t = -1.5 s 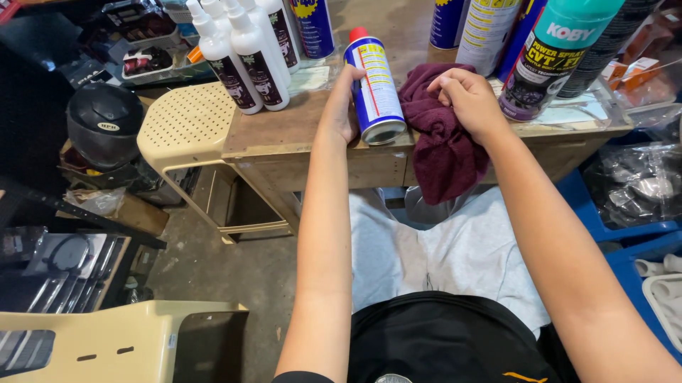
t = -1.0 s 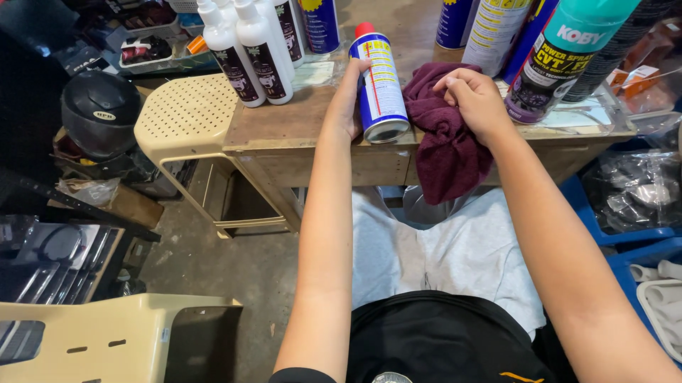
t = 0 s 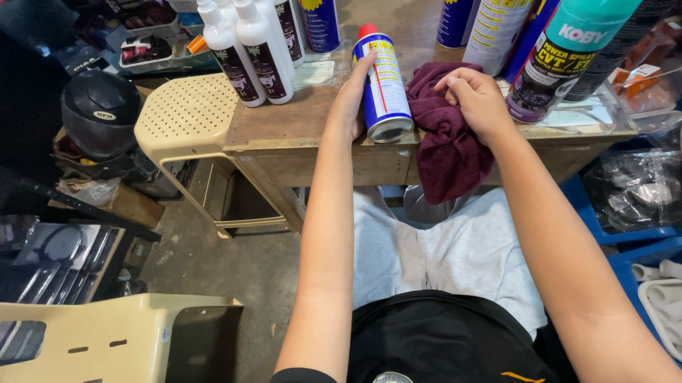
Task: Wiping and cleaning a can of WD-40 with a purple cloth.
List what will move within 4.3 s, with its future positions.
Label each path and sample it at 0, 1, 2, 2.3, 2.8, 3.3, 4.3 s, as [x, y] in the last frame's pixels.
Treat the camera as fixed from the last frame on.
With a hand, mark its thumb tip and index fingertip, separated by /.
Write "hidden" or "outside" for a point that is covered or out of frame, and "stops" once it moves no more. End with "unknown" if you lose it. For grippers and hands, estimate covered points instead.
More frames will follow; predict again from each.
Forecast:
left hand: [373, 55]/[384, 66] [386, 72]/[366, 61] [380, 75]/[369, 66] [380, 70]/[374, 66] [379, 68]/[372, 67] [382, 66]/[374, 67] [381, 82]/[377, 62]
right hand: [452, 81]/[439, 91] [452, 80]/[439, 91] [395, 82]/[389, 87] [393, 77]/[388, 86] [393, 73]/[393, 89] [394, 68]/[399, 88] [401, 81]/[393, 85]

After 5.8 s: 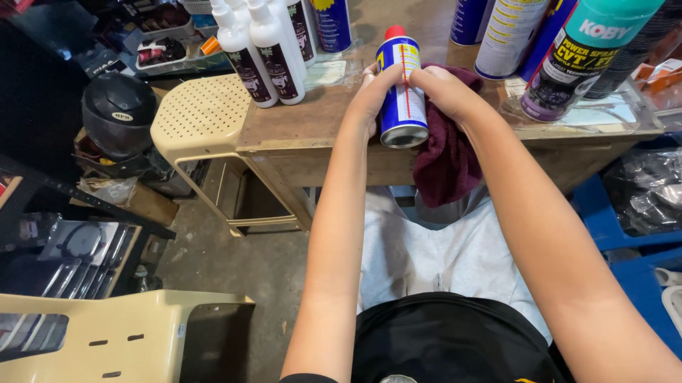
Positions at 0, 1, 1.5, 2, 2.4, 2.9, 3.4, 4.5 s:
left hand: [397, 70]/[383, 62] [397, 65]/[383, 65] [384, 64]/[384, 69] [388, 63]/[378, 53] [385, 61]/[371, 57] [385, 60]/[370, 57] [386, 63]/[369, 57] [378, 63]/[387, 66]
right hand: [412, 79]/[404, 83] [410, 71]/[403, 84] [418, 64]/[409, 84] [420, 75]/[405, 78] [423, 83]/[405, 79] [424, 83]/[406, 79] [428, 74]/[406, 83] [435, 76]/[418, 83]

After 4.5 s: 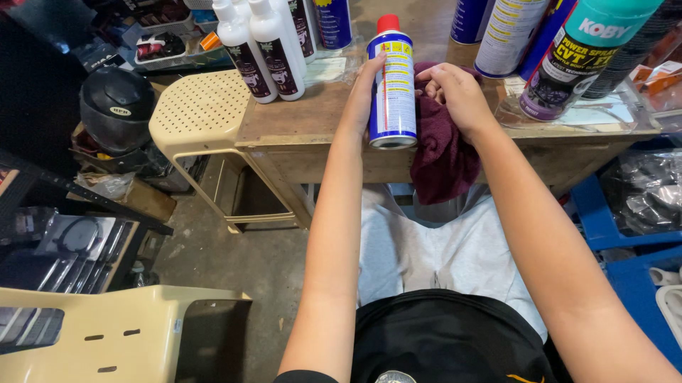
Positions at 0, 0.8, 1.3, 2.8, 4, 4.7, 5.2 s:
blue WD-40 can with red cap: [391, 84] [395, 85] [396, 85] [396, 83] [400, 101] [393, 88] [395, 92]
purple cloth: [442, 139] [442, 139] [441, 142] [441, 133] [436, 120] [422, 149] [442, 142]
left hand: [381, 58]/[390, 61] [393, 77]/[380, 58] [395, 80]/[382, 59] [394, 83]/[381, 56] [401, 87]/[388, 65] [392, 80]/[381, 59] [398, 80]/[386, 60]
right hand: [439, 72]/[421, 79] [423, 83]/[421, 82] [424, 80]/[424, 80] [455, 56]/[454, 73] [388, 40]/[413, 24] [411, 121]/[420, 106] [407, 63]/[409, 52]

